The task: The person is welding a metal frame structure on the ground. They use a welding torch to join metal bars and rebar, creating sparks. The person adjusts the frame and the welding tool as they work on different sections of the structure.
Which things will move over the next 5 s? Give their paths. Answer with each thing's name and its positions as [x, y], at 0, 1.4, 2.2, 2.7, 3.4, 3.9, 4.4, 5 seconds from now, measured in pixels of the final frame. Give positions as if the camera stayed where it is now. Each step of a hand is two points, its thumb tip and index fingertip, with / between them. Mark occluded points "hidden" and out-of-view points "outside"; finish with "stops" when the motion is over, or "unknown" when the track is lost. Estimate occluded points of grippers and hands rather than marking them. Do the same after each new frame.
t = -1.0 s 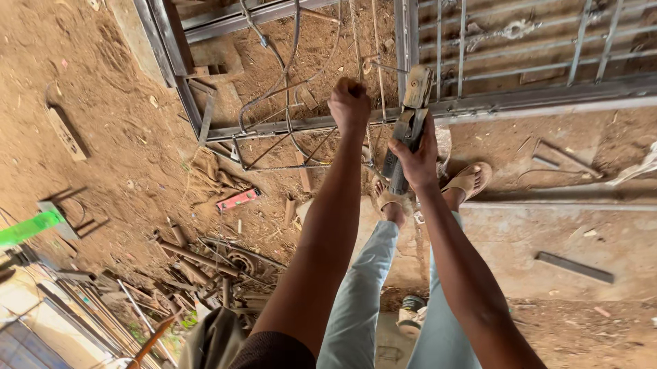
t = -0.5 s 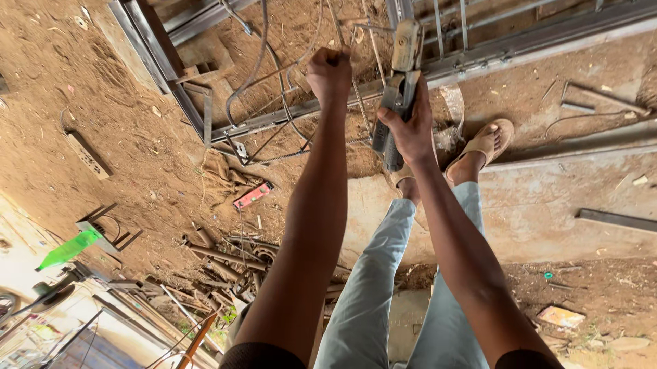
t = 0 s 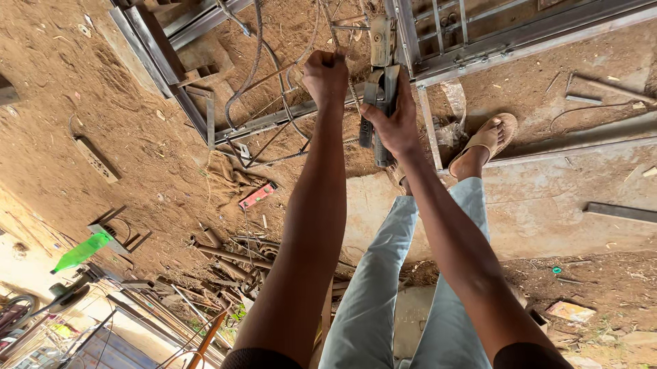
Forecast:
welding electrode holder: [383, 87] [382, 79] [383, 77] [423, 84] [445, 159] [402, 267] [372, 326] outside
left hand: [340, 49]/[337, 65] [337, 56]/[336, 64] [337, 56]/[332, 61] [338, 52]/[338, 65] [340, 167]/[341, 166] [333, 271]/[332, 264] [338, 331]/[339, 326] [268, 359]/[271, 356]
right hand: [361, 107]/[377, 72] [367, 97]/[379, 66] [370, 96]/[375, 72] [400, 101]/[425, 68] [414, 174]/[446, 147] [374, 282]/[399, 251] [352, 340]/[370, 313] outside

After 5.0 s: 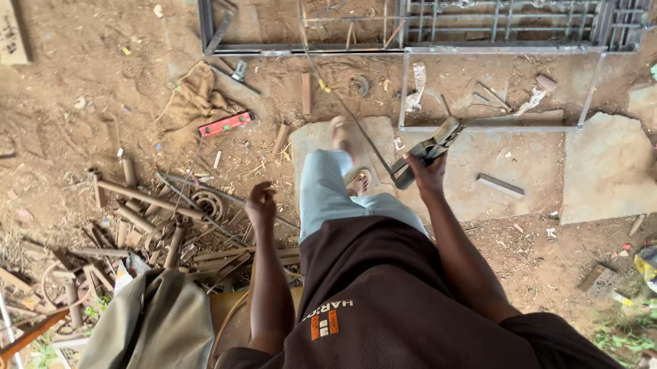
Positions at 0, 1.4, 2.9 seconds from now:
welding electrode holder: [427, 152] [310, 124] [171, 63]
left hand: [265, 190]/[271, 185] [114, 118]/[116, 109] outside
right hand: [408, 157]/[430, 141] [287, 117]/[324, 116] [158, 63]/[177, 67]

